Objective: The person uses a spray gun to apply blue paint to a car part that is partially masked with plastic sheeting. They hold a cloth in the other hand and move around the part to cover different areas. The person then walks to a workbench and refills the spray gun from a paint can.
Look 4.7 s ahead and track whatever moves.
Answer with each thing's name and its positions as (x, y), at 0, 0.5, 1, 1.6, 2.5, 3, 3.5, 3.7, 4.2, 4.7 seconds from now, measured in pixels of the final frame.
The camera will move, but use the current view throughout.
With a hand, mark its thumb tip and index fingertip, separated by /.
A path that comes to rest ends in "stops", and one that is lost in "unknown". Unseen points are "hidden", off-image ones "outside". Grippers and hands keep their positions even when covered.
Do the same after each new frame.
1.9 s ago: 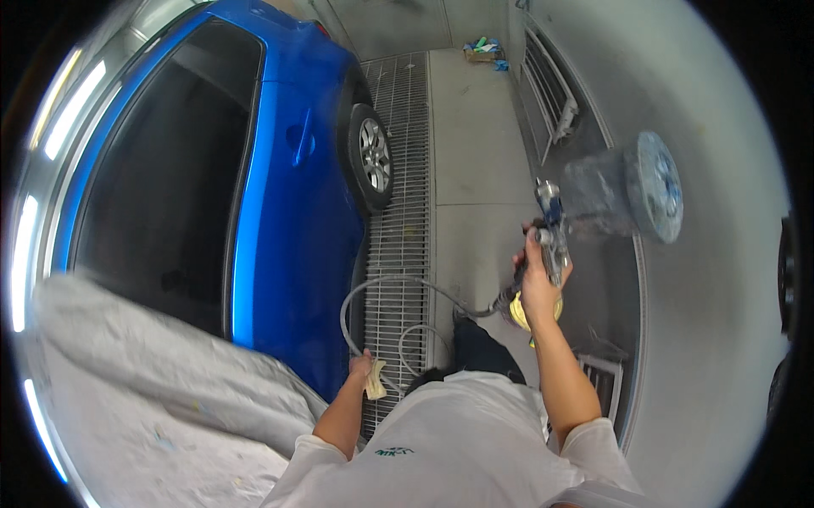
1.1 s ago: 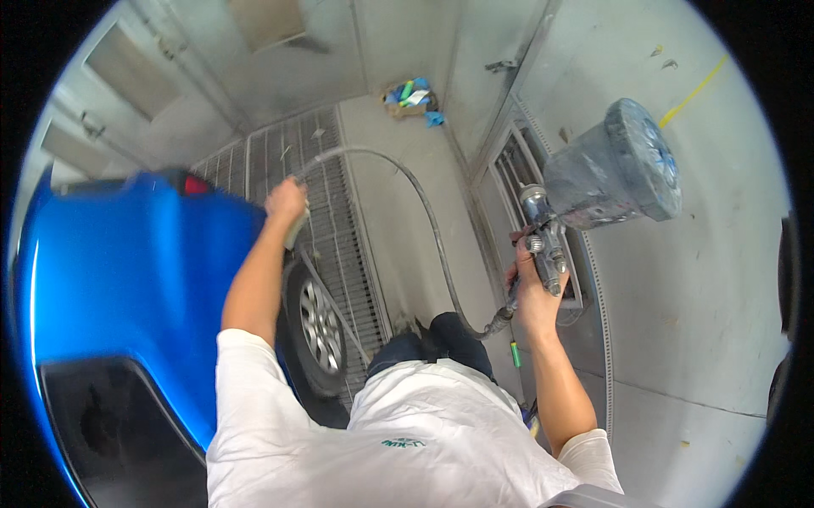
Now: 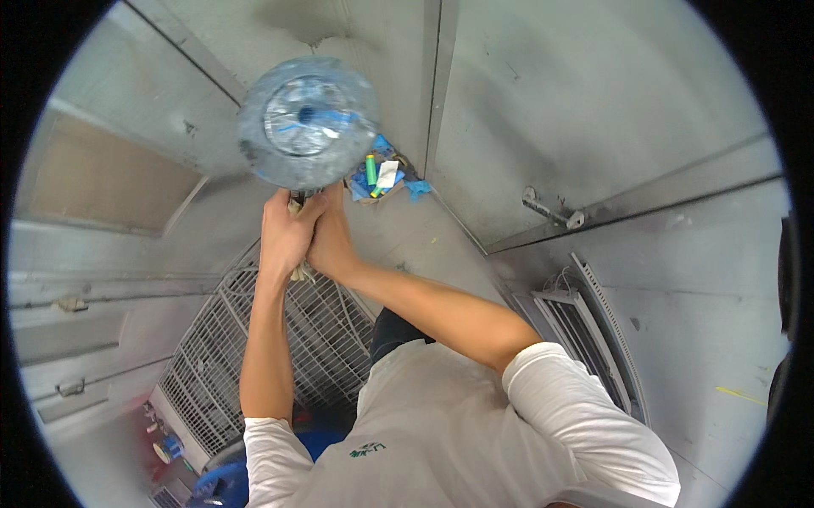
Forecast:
spray gun with gray paint cup: (300, 188) (306, 52) (216, 26) outside (563, 34) (624, 95) (627, 98) (627, 112) (675, 152) (699, 162)
round paint cup lid: (308, 121) outside outside hidden outside (630, 77) (624, 75) (624, 87) (675, 146) (705, 161)
yellow cloth: (301, 271) (269, 127) (179, 113) (361, 25) (546, 59) (596, 103) (652, 167) (671, 193) (690, 187) hidden
gray air hose: (343, 311) (294, 164) (334, 139) (472, 97) (555, 84) (592, 101) (630, 133) (631, 149) (683, 175) hidden
gray metal booth door: (572, 114) (575, 121) (560, 113) outside (291, 105) stops
left hand: (316, 191)/(314, 184) (305, 68)/(317, 78) (208, 32)/(230, 56) outside/(378, 13) (563, 46)/(561, 54) (622, 96)/(618, 97) (626, 108)/(632, 108) (628, 124)/(630, 122) (677, 160)/(674, 157) (694, 172)/(687, 164)
right hand: (293, 229)/(308, 178) (529, 224)/(541, 223) (569, 192)/(578, 198) (512, 132)/(517, 125) (553, 66)/(541, 62) (599, 102)/(591, 97) (652, 168)/(650, 171) (671, 194)/(670, 195) (691, 189)/(691, 193) (708, 161)/(712, 153)

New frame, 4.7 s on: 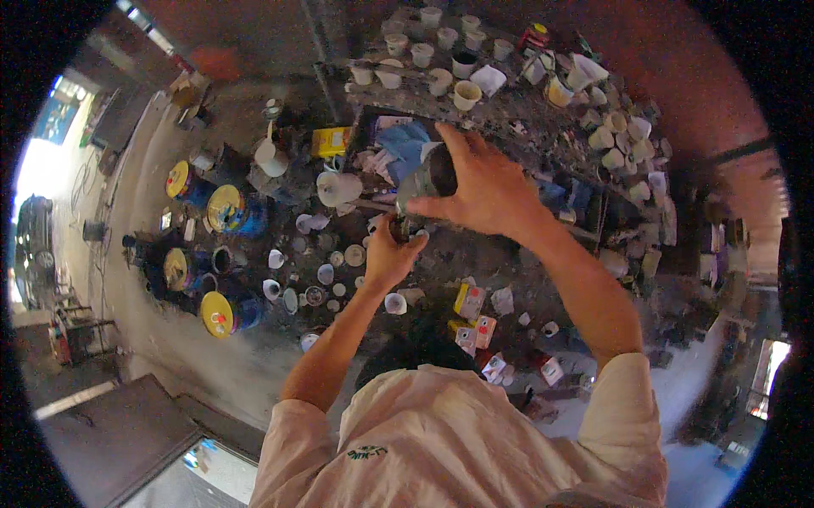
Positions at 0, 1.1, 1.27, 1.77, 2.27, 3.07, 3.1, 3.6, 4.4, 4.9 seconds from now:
spray gun with gray paint cup: (410, 210) (232, 395) (202, 432) (158, 423) (143, 369) (192, 268) (196, 265) (224, 239) (228, 235) (230, 231)
round paint cup lid: (444, 169) (193, 434) (178, 447) (132, 465) (136, 364) (244, 292) (251, 291) (293, 286) (297, 298) (298, 305)
gray air hose: hidden hidden (277, 485) (219, 481) (191, 423) (191, 347) (194, 344) (200, 314) (191, 327) (194, 335)
left hand: (423, 234)/(403, 218) (261, 375)/(205, 363) (228, 415)/(181, 400) (179, 434)/(146, 412) (157, 378)/(133, 362) (194, 286)/(183, 264) (198, 282)/(187, 259) (223, 254)/(216, 232) (220, 248)/(219, 226) (220, 243)/(220, 223)
right hand: (418, 203)/(445, 127) (204, 410)/(177, 370) (189, 448)/(156, 424) (140, 452)/(117, 443) (153, 311)/(153, 308) (261, 281)/(258, 282) (266, 280)/(263, 281) (300, 276)/(296, 277) (303, 288)/(300, 288) (303, 294)/(300, 293)

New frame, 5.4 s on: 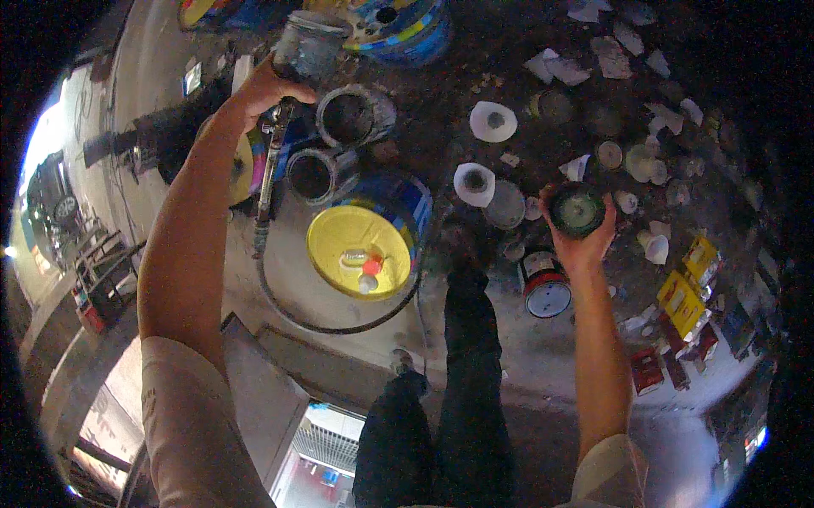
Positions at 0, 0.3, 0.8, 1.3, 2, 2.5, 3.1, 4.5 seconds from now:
spray gun with gray paint cup: (303, 57) (222, 163) (308, 337) (366, 346) (348, 339) (340, 356) (390, 323) (398, 307)
round paint cup lid: (576, 211) (574, 218) (567, 292) (555, 289) (537, 328) (537, 328) (537, 328) hidden
gray air hose: (333, 330) (343, 363) (374, 311) (414, 318) (412, 342) (403, 366) (416, 322) (425, 297)
blue drum with yellow top and white spout: (369, 237) (369, 237) (369, 237) (369, 237) (373, 249) (372, 235) (390, 328) (395, 286)
left hand: (311, 101)/(306, 65) (245, 203)/(232, 165) (306, 343)/(282, 331) (376, 356)/(351, 345) (373, 349)/(346, 332) (363, 365)/(338, 352) (403, 338)/(386, 320) (409, 321)/(393, 307)
right hand: (607, 197)/(569, 179) (611, 201)/(563, 184) (565, 270)/(595, 262) (558, 277)/(589, 262) (350, 224)/(357, 204) (339, 217)/(346, 195) (369, 328)/(383, 323) (386, 317)/(388, 309)

